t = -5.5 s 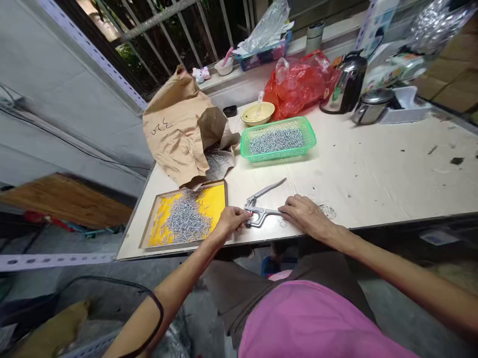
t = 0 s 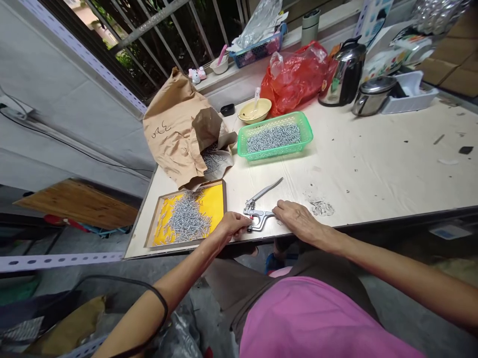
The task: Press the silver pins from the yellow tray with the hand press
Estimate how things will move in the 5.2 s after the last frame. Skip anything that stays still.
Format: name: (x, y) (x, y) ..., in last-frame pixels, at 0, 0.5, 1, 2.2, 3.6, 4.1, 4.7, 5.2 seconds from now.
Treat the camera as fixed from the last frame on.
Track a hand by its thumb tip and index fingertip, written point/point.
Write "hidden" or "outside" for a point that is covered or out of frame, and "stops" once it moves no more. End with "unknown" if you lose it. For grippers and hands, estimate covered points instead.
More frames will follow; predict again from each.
silver metal hand press pliers: (261, 213) (261, 213) (260, 213) (277, 210) (261, 216) (258, 202) (259, 215) (264, 215)
left hand: (257, 220)/(249, 226) (257, 223)/(248, 229) (259, 226)/(250, 232) (277, 222)/(277, 200) (301, 228)/(301, 215) (240, 237)/(244, 231) (197, 213)/(200, 217) (253, 217)/(250, 223)
right hand: (282, 215)/(280, 219) (281, 215)/(279, 219) (275, 219)/(269, 193) (292, 223)/(284, 202) (276, 186)/(276, 186) (251, 229)/(253, 230) (260, 169)/(256, 166) (279, 215)/(282, 216)

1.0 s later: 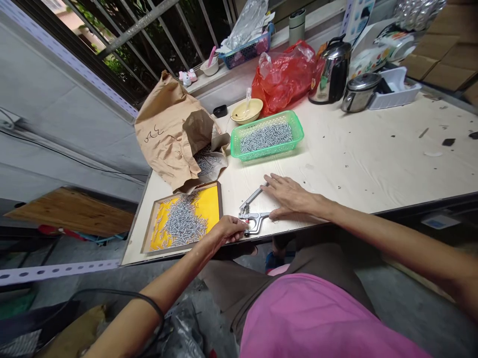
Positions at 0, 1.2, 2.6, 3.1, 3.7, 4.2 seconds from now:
silver metal hand press pliers: (255, 214) (272, 210) (257, 216) (252, 202) (254, 215) (259, 215)
left hand: (255, 227)/(246, 233) (272, 222)/(271, 200) (296, 227)/(295, 214) (235, 239)/(239, 233) (193, 217)/(196, 220) (248, 218)/(245, 224)
right hand: (270, 218)/(264, 193) (287, 222)/(279, 202) (270, 186)/(271, 186) (247, 230)/(249, 231) (253, 170)/(249, 167) (274, 215)/(277, 216)

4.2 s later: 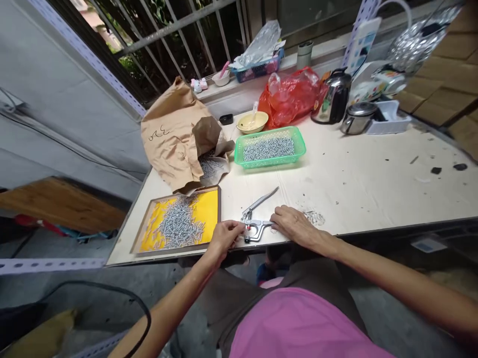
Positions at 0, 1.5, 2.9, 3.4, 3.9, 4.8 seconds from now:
silver metal hand press pliers: (258, 223) (258, 222) (252, 214) (245, 222) (249, 206) (250, 219)
left hand: (248, 224)/(244, 231) (250, 230)/(245, 238) (281, 229)/(282, 215) (284, 234)/(284, 224) (260, 225)/(260, 214) (193, 206)/(194, 208)
right hand: (273, 224)/(276, 225) (274, 225)/(275, 211) (277, 202)/(276, 199) (250, 218)/(251, 219) (234, 179)/(233, 181) (275, 222)/(270, 223)

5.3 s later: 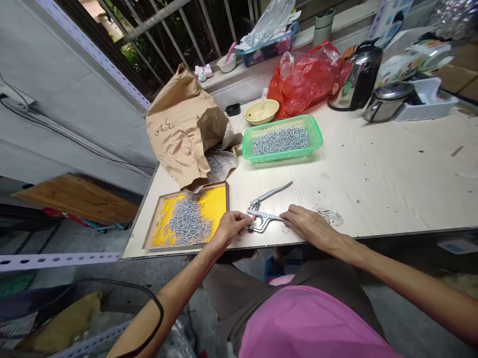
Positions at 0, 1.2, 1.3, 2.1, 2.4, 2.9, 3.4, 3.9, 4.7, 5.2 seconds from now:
silver metal hand press pliers: (264, 216) (264, 216) (262, 215) (281, 209) (281, 208) (260, 210) (259, 217) (265, 202) (262, 217) (263, 215)
left hand: (255, 219)/(251, 224) (263, 225)/(249, 230) (262, 224)/(248, 230) (285, 221)/(285, 201) (289, 213)/(283, 209) (289, 222)/(290, 211) (294, 234)/(298, 224) (290, 240)/(296, 228) (199, 199)/(204, 200) (230, 204)/(229, 208)
right hand: (286, 220)/(282, 221) (285, 224)/(276, 193) (286, 221)/(280, 199) (291, 222)/(288, 202) (288, 211)/(290, 210) (292, 212)/(288, 198) (269, 203)/(267, 202) (242, 226)/(245, 229) (288, 207)/(280, 206) (291, 223)/(289, 223)

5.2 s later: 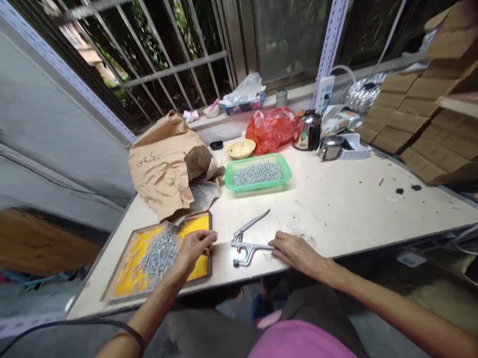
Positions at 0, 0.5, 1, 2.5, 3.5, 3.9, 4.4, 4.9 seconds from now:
silver metal hand press pliers: (249, 246) (251, 247) (251, 247) (252, 252) (264, 233) (249, 249) (249, 237) (251, 255)
silver pin: (216, 240) (241, 257) (241, 257) hidden hidden hidden hidden hidden
left hand: (216, 236)/(215, 240) (246, 253)/(241, 259) (244, 254)/(238, 263) (249, 260)/(245, 258) (268, 244)/(267, 233) (284, 263)/(284, 250) (284, 272)/(284, 259) (200, 255)/(204, 251)
right hand: (275, 252)/(273, 253) (275, 250)/(277, 252) (276, 249)/(277, 252) (269, 254)/(268, 240) (271, 241)/(272, 231) (266, 220)/(268, 220) (235, 264)/(239, 265) (248, 211)/(246, 215)

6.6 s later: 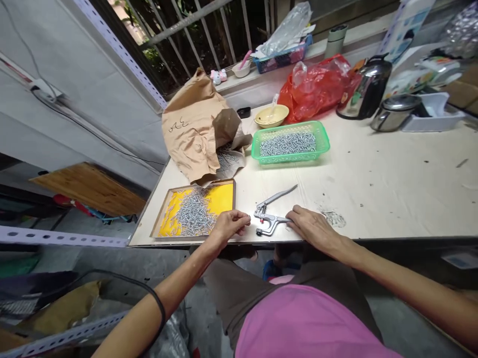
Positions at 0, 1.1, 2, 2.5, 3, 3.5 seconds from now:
silver metal hand press pliers: (271, 218) (271, 218) (277, 215) (288, 211) (285, 208) (266, 221)
silver pin: (250, 221) (262, 228) hidden hidden hidden hidden
left hand: (251, 218)/(248, 221) (269, 230)/(261, 232) (279, 224)/(278, 208) (293, 221)/(292, 208) (292, 220)/(292, 208) (311, 243)/(309, 225)
right hand: (289, 222)/(290, 223) (290, 230)/(283, 198) (294, 225)/(291, 208) (300, 219)/(299, 211) (297, 216)/(297, 206) (278, 203)/(277, 203)

